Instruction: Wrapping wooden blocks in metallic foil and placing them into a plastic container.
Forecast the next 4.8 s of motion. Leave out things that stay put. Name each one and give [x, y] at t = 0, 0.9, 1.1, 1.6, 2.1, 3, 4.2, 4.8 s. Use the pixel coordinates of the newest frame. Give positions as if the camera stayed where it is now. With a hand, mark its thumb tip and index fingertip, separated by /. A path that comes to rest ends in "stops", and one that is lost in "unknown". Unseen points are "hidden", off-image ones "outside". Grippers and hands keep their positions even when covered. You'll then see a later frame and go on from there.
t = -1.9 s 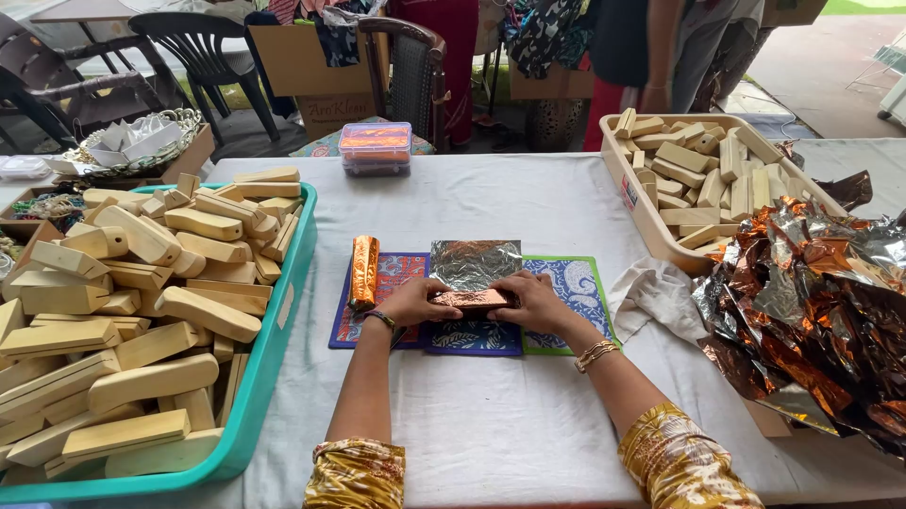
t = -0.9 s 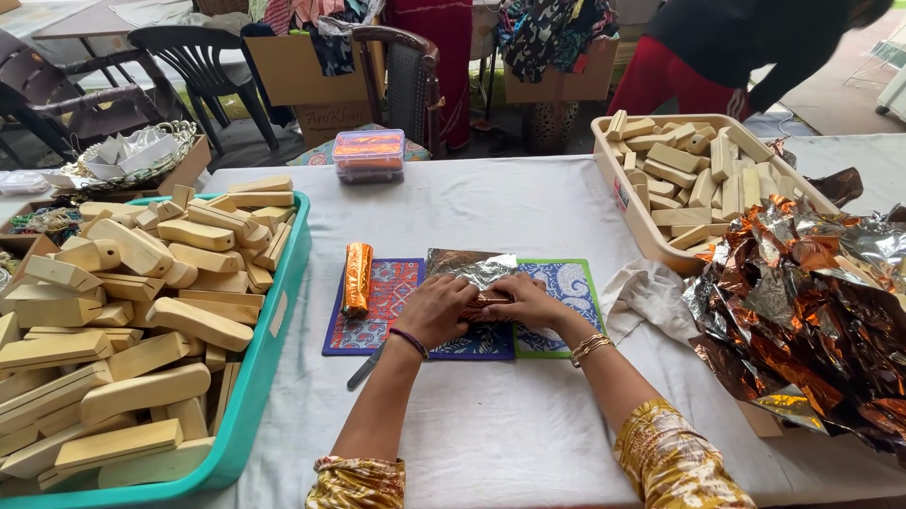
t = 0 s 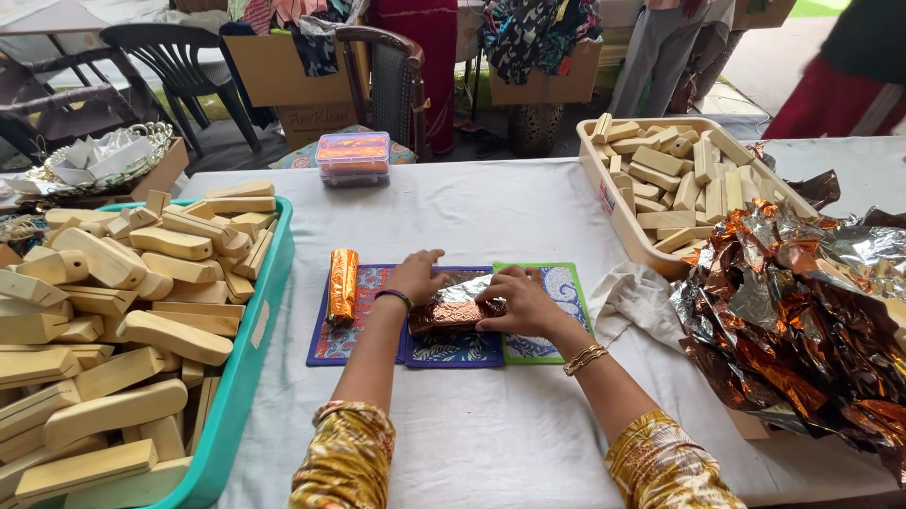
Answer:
copper foil-wrapped block: [459, 310] [464, 314] [465, 302] [462, 306] [457, 309] [458, 312] [471, 314] [398, 269]
left hand: [448, 276]/[442, 254] [447, 328]/[448, 313] [449, 317]/[449, 305] [441, 312]/[437, 308] [437, 309]/[436, 305] [449, 332]/[433, 294] [451, 345]/[445, 307] [402, 300]/[377, 292]
right hand: [478, 333]/[479, 306] [480, 330]/[479, 311] [483, 313]/[473, 283] [485, 307]/[482, 294] [476, 321]/[468, 298] [482, 307]/[475, 298] [491, 279]/[486, 273] [502, 279]/[506, 268]

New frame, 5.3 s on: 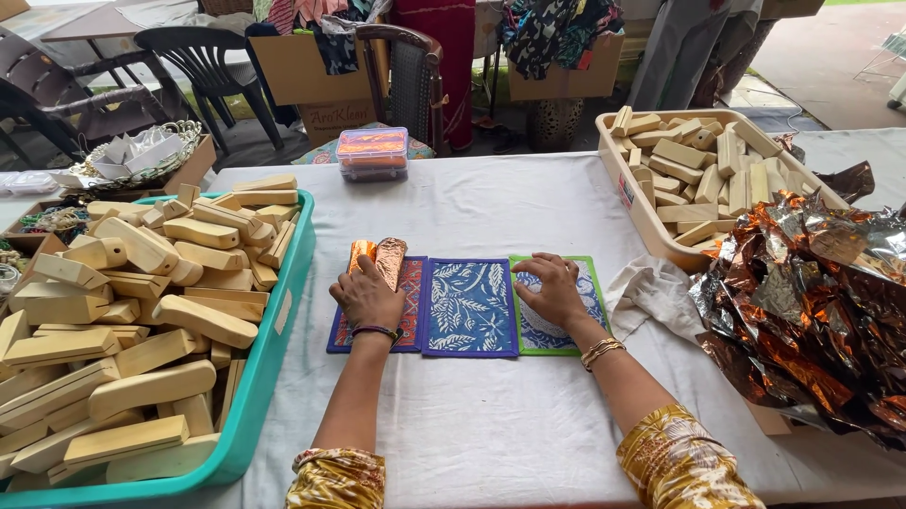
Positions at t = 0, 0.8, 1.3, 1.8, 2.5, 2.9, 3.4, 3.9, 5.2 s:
pale wooden block: hidden hidden hidden hidden [502, 302] [493, 286] [487, 277] [475, 282] [473, 282]
pale wooden block: hidden hidden hidden hidden [526, 248] [537, 264] [498, 274] [505, 276] [492, 289]
white cloth: [653, 297] [653, 297] [653, 297] [653, 297] [653, 297] [653, 297] [653, 297] [653, 297] [502, 261]
left hand: [401, 291]/[363, 263] [536, 359]/[530, 310] [537, 356]/[530, 309] [536, 354]/[529, 307] [487, 289]/[480, 284] [485, 295]/[483, 285] [484, 285]/[493, 275] [474, 295]/[461, 281] [476, 305]/[458, 292]
right hand: [513, 286]/[513, 273] [588, 224]/[591, 210] [690, 216]/[692, 197] [690, 206]/[700, 199] [529, 267]/[535, 270] [549, 260]/[531, 264] [508, 275]/[497, 262] [519, 282]/[523, 263] [539, 281]/[511, 260]

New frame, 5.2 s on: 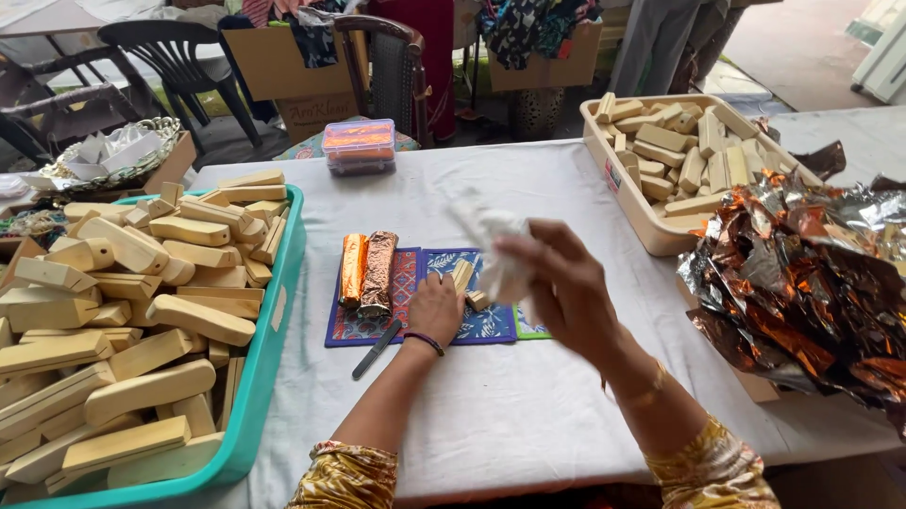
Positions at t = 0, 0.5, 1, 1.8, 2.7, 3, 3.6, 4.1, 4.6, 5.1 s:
pale wooden block: [462, 276] [463, 276] [470, 279] [429, 271] hidden hidden [436, 269] [456, 266] stops
white cloth: [498, 252] [487, 355] [475, 460] [436, 269] [452, 251] [443, 259] [450, 290] [465, 285] [473, 321] [461, 322]
left hand: [465, 299]/[447, 286] [467, 294]/[451, 282] [468, 294]/[455, 281] [402, 262]/[451, 266] [423, 265]/[461, 255] [411, 265]/[458, 259] [423, 265]/[440, 258] [447, 274]/[439, 249] [460, 272]/[476, 252] [439, 260]/[449, 246]

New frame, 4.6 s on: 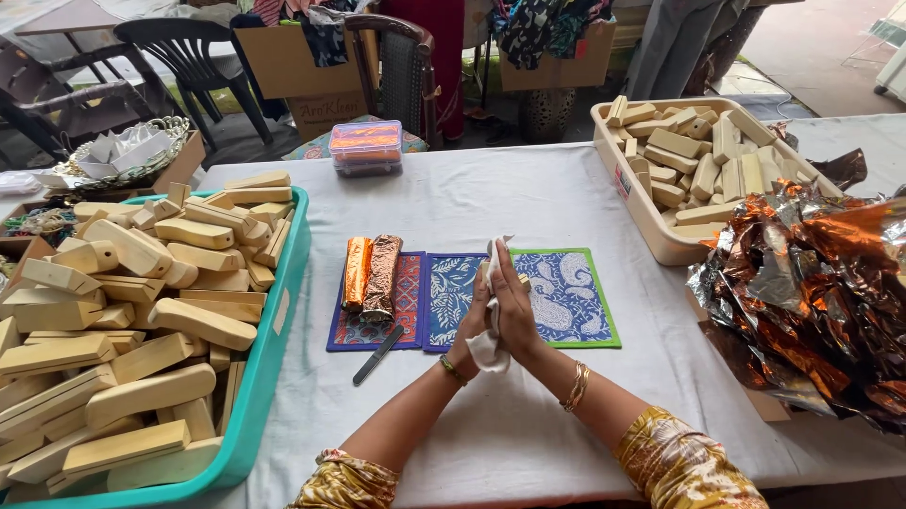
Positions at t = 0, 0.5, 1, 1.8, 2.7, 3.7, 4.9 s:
pale wooden block: [471, 273] [470, 272] [477, 277] [458, 275] [435, 275] stops
pale wooden block: [524, 284] [524, 284] [524, 284] [524, 284] hidden [503, 293] [514, 299]
white cloth: [491, 332] [478, 332] [493, 337] [493, 362] [516, 306] [510, 285] [511, 277]
left hand: [479, 281]/[494, 259] [456, 266]/[466, 252] [475, 281]/[470, 261] [464, 275]/[473, 265] [491, 317]/[482, 280] [486, 283]/[498, 274] [510, 301]/[516, 291]
right hand: [497, 273]/[496, 243] [484, 282]/[480, 257] [493, 273]/[480, 259] [479, 290]/[477, 285] [507, 301]/[492, 285] [497, 269]/[493, 245] [515, 268]/[506, 265]

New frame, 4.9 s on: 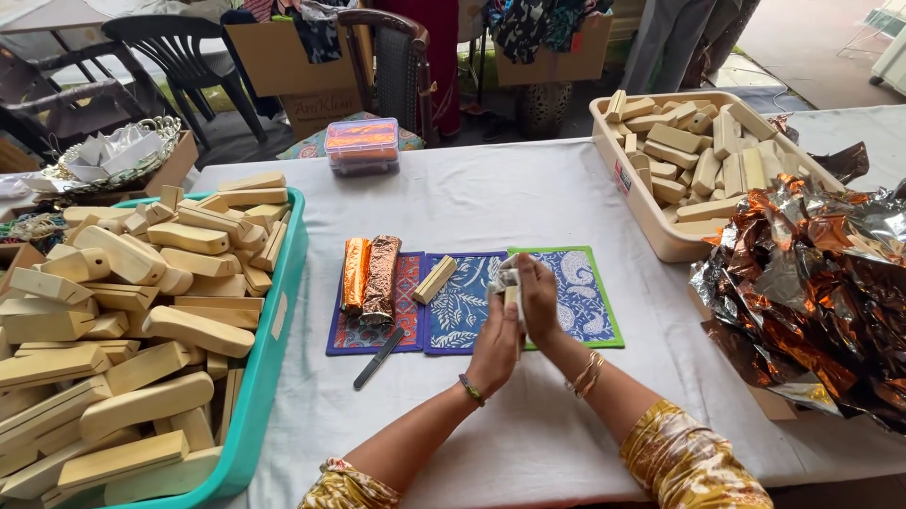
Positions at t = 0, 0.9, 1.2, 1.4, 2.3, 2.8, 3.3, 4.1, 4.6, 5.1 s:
pale wooden block: [511, 303] [509, 304] [446, 267] [456, 272] [477, 282] [452, 271] [437, 267] [480, 265] [485, 288] [490, 311]
white cloth: [507, 277] [516, 267] [453, 309] [473, 296] [492, 285] [474, 304] [470, 305] [494, 288] [473, 305] [507, 273]
left hand: [507, 302]/[512, 292] [519, 309]/[512, 287] [443, 271]/[453, 262] [459, 274]/[464, 266] [486, 289]/[484, 286] [454, 272]/[454, 272] [439, 268]/[438, 263] [476, 286]/[480, 277] [456, 274]/[461, 274] [490, 303]/[493, 305]
right hand: [511, 268]/[502, 266] [525, 246]/[507, 260] [460, 296]/[459, 273] [471, 289]/[465, 278] [493, 266]/[487, 280] [472, 286]/[470, 297] [464, 294]/[460, 292] [492, 269]/[482, 263] [464, 295]/[460, 290] [496, 263]/[494, 257]

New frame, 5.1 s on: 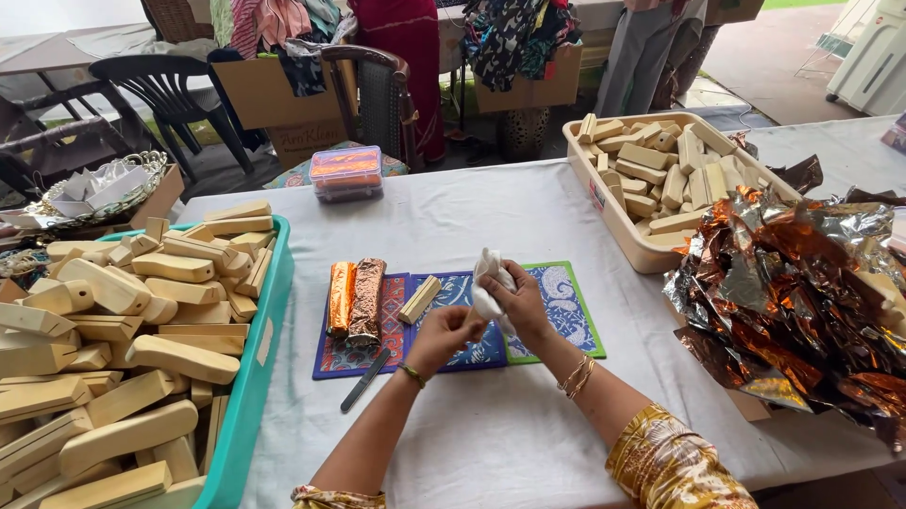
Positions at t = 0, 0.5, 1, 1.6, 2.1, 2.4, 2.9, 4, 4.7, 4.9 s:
pale wooden block: [419, 298] [419, 298] [419, 298] [445, 274] [473, 278] [468, 284] [459, 302] [483, 301] [476, 306] [475, 306]
pale wooden block: [477, 325] [467, 295] [491, 327] [498, 275] [472, 292] [469, 291] [464, 304] [480, 300] stops
white cloth: [491, 287] [470, 288] [560, 280] [582, 271] stops
orange foil sheet: hidden hidden hidden hidden hidden hidden hidden hidden [809, 194] [726, 138]
left hand: [477, 317]/[481, 319] [470, 308]/[473, 303] [466, 310]/[460, 299] [442, 294]/[431, 275] [472, 307]/[466, 288] [475, 309]/[459, 283] [466, 318]/[462, 296] stops
right hand: [482, 278]/[480, 272] [473, 289]/[467, 289] [545, 273]/[572, 260] [492, 280]/[498, 275] [477, 286]/[467, 273] [468, 296]/[460, 275] [479, 320]/[463, 291] [778, 230]/[816, 207] [850, 197]/[858, 196] [767, 166]/[765, 168]

